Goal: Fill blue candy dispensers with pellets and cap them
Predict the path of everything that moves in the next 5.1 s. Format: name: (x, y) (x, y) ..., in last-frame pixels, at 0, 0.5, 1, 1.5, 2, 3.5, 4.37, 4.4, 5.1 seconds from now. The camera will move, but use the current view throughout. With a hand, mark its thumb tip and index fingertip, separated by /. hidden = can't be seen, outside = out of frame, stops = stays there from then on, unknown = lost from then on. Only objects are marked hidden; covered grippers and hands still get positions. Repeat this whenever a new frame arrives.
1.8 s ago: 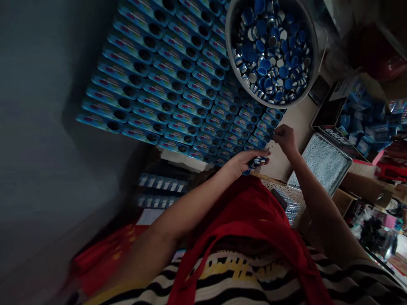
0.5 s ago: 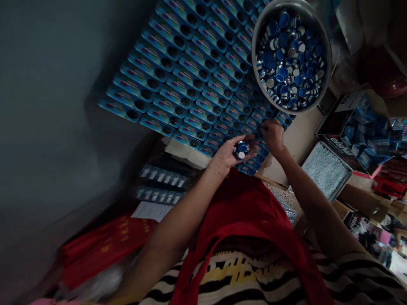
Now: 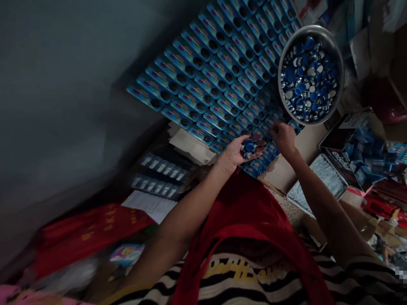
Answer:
handful of blue and silver caps: (249, 148) (256, 153) (238, 137) (246, 148) (231, 136) (229, 130) (237, 135) (237, 136) (227, 141)
left hand: (250, 135)/(259, 135) (258, 140)/(266, 139) (240, 122)/(249, 120) (249, 133)/(254, 131) (231, 120)/(242, 119) (223, 113)/(233, 111) (233, 122)/(240, 117) (232, 122)/(239, 117) (221, 124)/(231, 121)
right hand: (268, 130)/(268, 129) (269, 137)/(263, 130) (266, 135)/(268, 131) (248, 139)/(247, 136) (263, 145)/(262, 143) (258, 150)/(257, 149) (241, 144)/(240, 147) (245, 145)/(243, 147) (251, 153)/(253, 151)

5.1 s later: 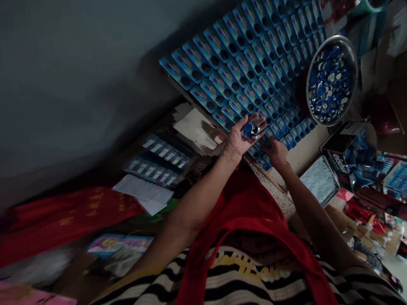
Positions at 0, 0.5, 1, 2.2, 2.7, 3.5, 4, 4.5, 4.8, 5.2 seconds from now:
handful of blue and silver caps: (250, 131) (251, 133) (221, 146) (231, 157) (222, 152) (227, 156) (225, 145) (225, 147) (237, 147) (237, 152)
left hand: (248, 114)/(257, 113) (252, 119)/(261, 116) (214, 130)/(225, 129) (228, 143)/(232, 142) (217, 138)/(225, 136) (223, 143)/(229, 140) (219, 128)/(230, 126) (218, 129)/(233, 126) (232, 133)/(244, 128) (236, 133)/(246, 129)
right hand: (264, 147)/(266, 146) (254, 143)/(251, 143) (259, 152)/(258, 151) (239, 157)/(238, 154) (249, 139)/(248, 138) (236, 153)/(234, 153) (254, 132)/(255, 128) (235, 143)/(235, 144) (238, 150)/(230, 148) (237, 153)/(234, 153)

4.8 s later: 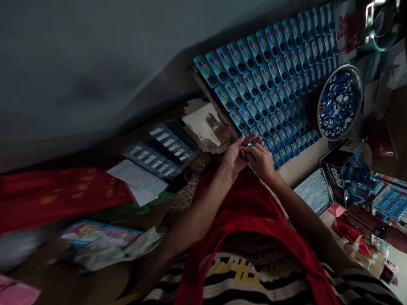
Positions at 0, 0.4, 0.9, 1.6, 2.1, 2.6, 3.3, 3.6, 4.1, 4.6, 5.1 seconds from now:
handful of blue and silver caps: (247, 148) (246, 153) (251, 157) (242, 138) (245, 134) (261, 144) (258, 144) (265, 150) (264, 135) (267, 149) (258, 138)
left hand: (244, 134)/(256, 132) (248, 135)/(258, 133) (259, 147)/(258, 148) (252, 137)/(250, 137) (255, 133)/(254, 133) (271, 146)/(269, 143) (262, 136)/(264, 134) (276, 138)/(273, 139) (264, 129)/(271, 127) (274, 144)/(271, 142) (274, 134)/(268, 134)
right hand: (247, 152)/(239, 148) (246, 154)/(243, 154) (260, 150)/(266, 152) (269, 138)/(268, 137) (269, 134)/(268, 129) (273, 142)/(270, 140) (275, 130)/(273, 125) (271, 143)/(267, 144) (277, 125)/(279, 123) (267, 152)/(266, 145) (285, 128)/(280, 124)

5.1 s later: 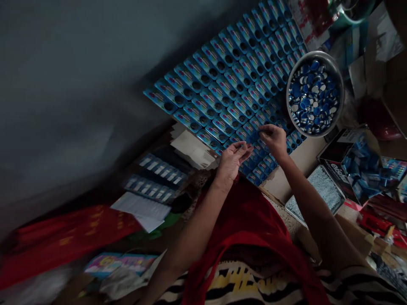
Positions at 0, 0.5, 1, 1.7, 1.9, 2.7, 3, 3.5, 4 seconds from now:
handful of blue and silver caps: (230, 152) (211, 141) (227, 144) hidden hidden hidden hidden hidden hidden
handful of blue and silver caps: hidden hidden hidden hidden hidden (309, 96) (315, 101) (257, 132) (197, 137)
left hand: (247, 145)/(244, 144) (220, 139)/(215, 134) (235, 145)/(230, 132) (254, 113)/(252, 107) (301, 105)/(305, 100) (318, 79)/(318, 82) (319, 85)/(324, 87) (253, 111)/(255, 117) (184, 124)/(188, 123)
right hand: (260, 135)/(255, 130) (247, 113)/(247, 110) (228, 138)/(230, 134) unknown

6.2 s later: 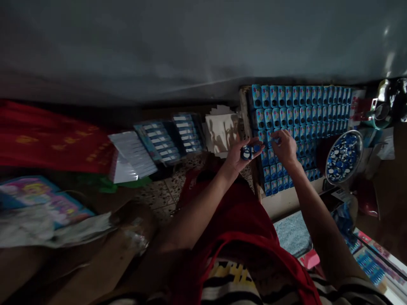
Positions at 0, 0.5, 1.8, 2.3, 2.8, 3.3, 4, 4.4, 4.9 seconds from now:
handful of blue and silver caps: (248, 152) (247, 157) (239, 133) (238, 137) (245, 130) (246, 124) (256, 128) (257, 121) (262, 126)
left hand: (249, 138)/(253, 138) (249, 145)/(254, 145) (236, 119)/(244, 118) (238, 123)/(246, 121) (243, 114)/(252, 109) (241, 108)/(249, 105) (254, 114)/(258, 111) (254, 103)/(262, 99) (260, 112)/(265, 114)
right hand: (270, 143)/(267, 137) (267, 147)/(264, 146) (265, 122)/(263, 120) (255, 130)/(256, 131) (275, 124)/(272, 123) (264, 123)/(266, 122) (284, 129)/(281, 126) (277, 122)/(280, 120) (260, 131)/(268, 131)

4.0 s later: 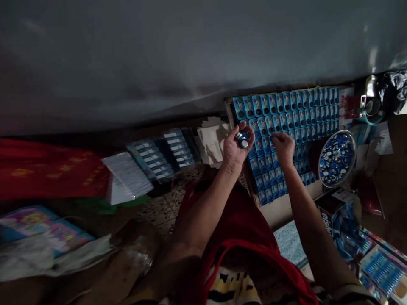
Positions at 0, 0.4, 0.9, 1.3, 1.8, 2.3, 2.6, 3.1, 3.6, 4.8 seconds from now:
handful of blue and silver caps: (242, 140) (242, 132) (248, 137) (253, 136) (250, 128) (260, 138) (263, 145) (250, 133) (264, 140) (254, 131)
left hand: (238, 126)/(243, 122) (237, 115)/(245, 111) (244, 124)/(249, 125) (250, 123)/(253, 123) (245, 114)/(250, 114) (252, 126)/(261, 128) (259, 138)/(266, 134) (253, 127)/(253, 123) (270, 133)/(265, 135) (255, 120)/(259, 118)
right hand: (272, 137)/(269, 134) (266, 130)/(268, 127) (245, 143)/(254, 141) (275, 135)/(274, 134) (272, 129)/(275, 127) (256, 146)/(257, 149) (269, 151)/(268, 150) (278, 131)/(278, 128) (276, 134)/(273, 132) (271, 112)/(269, 109)

